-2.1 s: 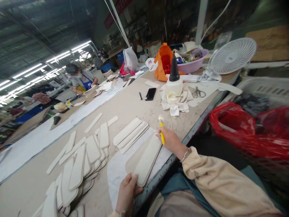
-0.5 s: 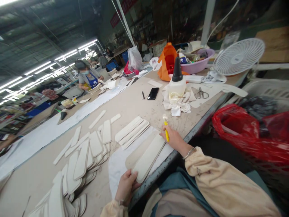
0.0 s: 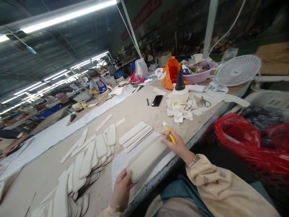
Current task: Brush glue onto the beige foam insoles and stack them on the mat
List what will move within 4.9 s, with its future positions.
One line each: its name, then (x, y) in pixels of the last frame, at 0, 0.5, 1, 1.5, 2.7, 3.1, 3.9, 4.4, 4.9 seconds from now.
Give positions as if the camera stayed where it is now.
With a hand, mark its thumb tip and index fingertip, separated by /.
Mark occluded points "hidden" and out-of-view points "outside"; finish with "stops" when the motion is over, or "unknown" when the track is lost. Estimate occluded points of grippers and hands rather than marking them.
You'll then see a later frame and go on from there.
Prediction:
yellow glue brush: (170, 134) (178, 131) (175, 132) (168, 139) (165, 142) (166, 140) (168, 133) (155, 148) (143, 153)
beige insole with white layer: (147, 159) (150, 150) (146, 152) (142, 154) (139, 155) (123, 154) hidden hidden hidden
left hand: (132, 169)/(133, 167) (133, 161)/(131, 153) (126, 162)/(124, 156) (132, 157)/(128, 154) (129, 156)/(126, 154) (117, 148)/(115, 146) (132, 159)/(130, 151) (137, 175)/(130, 158) (137, 175)/(128, 158)
right hand: (163, 140)/(167, 137) (167, 136)/(175, 131) (164, 137)/(172, 133) (159, 142)/(166, 139) (156, 145)/(162, 144) (160, 145)/(164, 143) (165, 134)/(163, 132) (152, 147)/(154, 150) (140, 150)/(144, 153)

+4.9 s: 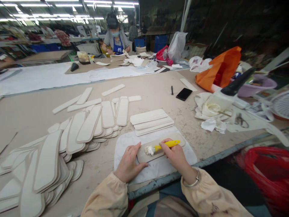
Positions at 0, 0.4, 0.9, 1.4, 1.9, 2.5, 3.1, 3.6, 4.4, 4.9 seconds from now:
yellow glue brush: (163, 146) (210, 130) (228, 105) (238, 108) (218, 133) (162, 150) (195, 141) (165, 152) (193, 144) (180, 151)
right hand: (162, 142)/(162, 146) (208, 127)/(205, 129) (221, 104)/(222, 107) (234, 102)/(232, 112) (219, 130)/(216, 131) (159, 148)/(159, 149) (191, 138)/(191, 139) (162, 150)/(161, 152) (188, 145)/(186, 141) (175, 153)/(172, 148)

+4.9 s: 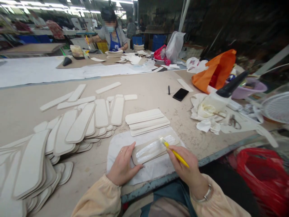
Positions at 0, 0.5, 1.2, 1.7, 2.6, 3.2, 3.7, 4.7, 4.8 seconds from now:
yellow glue brush: (174, 153) (149, 167) (165, 156) (185, 140) (193, 146) (213, 141) (214, 140) stops
white foam strip: (144, 116) (144, 116) (144, 116) (144, 116) (144, 116) (144, 116) (144, 115) (146, 114) (145, 107)
left hand: (141, 165)/(135, 143) (140, 164)/(134, 142) (141, 166)/(135, 143) (139, 163)/(135, 143) (138, 162)/(135, 144) (133, 157)/(133, 142) (134, 116)/(132, 113) (127, 115)/(124, 117) (129, 117)/(126, 118)
right hand: (169, 154)/(167, 150) (147, 171)/(144, 165) (162, 156)/(159, 156) (182, 138)/(180, 138) (190, 144)/(186, 144) (213, 138)/(207, 137) (215, 138)/(207, 136) (212, 140)/(206, 135) (212, 140)/(207, 134)

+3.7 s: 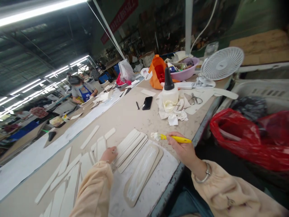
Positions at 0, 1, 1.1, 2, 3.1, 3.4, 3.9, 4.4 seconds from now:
yellow glue brush: (172, 138) (171, 140) (172, 138) (165, 150) (157, 146) (158, 145) stops
white foam strip: (126, 143) (119, 147) (111, 144) (142, 189) (141, 171) (142, 172) (141, 173) (140, 174)
left hand: (118, 150)/(116, 148) (104, 159)/(105, 161) (104, 162)/(104, 163) outside/(123, 198) (129, 194)/(123, 188) (128, 194)/(122, 188) (129, 194)/(125, 190) (129, 194)/(125, 190)
right hand: (169, 137)/(167, 137) (168, 141)/(165, 137) (168, 141)/(165, 136) (158, 158)/(167, 154) (150, 152)/(157, 148) (151, 152)/(157, 148) (152, 152)/(155, 151) (153, 149)/(154, 149)

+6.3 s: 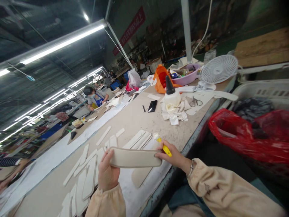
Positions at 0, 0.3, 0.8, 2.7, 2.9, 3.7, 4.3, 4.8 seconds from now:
yellow glue brush: (163, 146) (167, 144) (167, 143) (161, 152) (162, 152) (144, 171) (158, 150) (148, 167)
beige foam insole: (135, 159) (140, 158) (143, 159) hidden hidden hidden hidden hidden
white foam strip: (135, 158) (140, 157) (143, 158) hidden hidden hidden hidden hidden
left hand: (114, 150)/(113, 149) (116, 155)/(115, 154) (123, 158)/(121, 154) unknown
right hand: (157, 155)/(162, 150) (159, 151)/(165, 148) (160, 151)/(165, 148) (156, 156)/(159, 156) (158, 156)/(159, 153) (141, 176)/(141, 176) (156, 151)/(155, 153) (146, 168)/(145, 172)

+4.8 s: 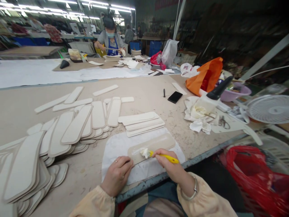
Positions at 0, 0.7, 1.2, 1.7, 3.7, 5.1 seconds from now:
yellow glue brush: (160, 156) (190, 140) (184, 141) (179, 140) (118, 150) (127, 148)
beige foam insole: (152, 148) (152, 148) (152, 148) (154, 150) (160, 158) (160, 158)
crumpled white rag: (196, 126) (196, 126) (196, 126) (196, 126) (196, 126) (138, 156)
left hand: (132, 166)/(135, 163) (132, 165)/(133, 163) (131, 162)/(131, 153) (134, 157)/(131, 154) (130, 152)/(126, 146) (129, 156)/(127, 159)
right hand: (158, 156)/(154, 158) (185, 141)/(184, 138) (177, 144)/(178, 141) (172, 145)/(175, 143) (197, 123)/(205, 116) (139, 161)/(133, 157)

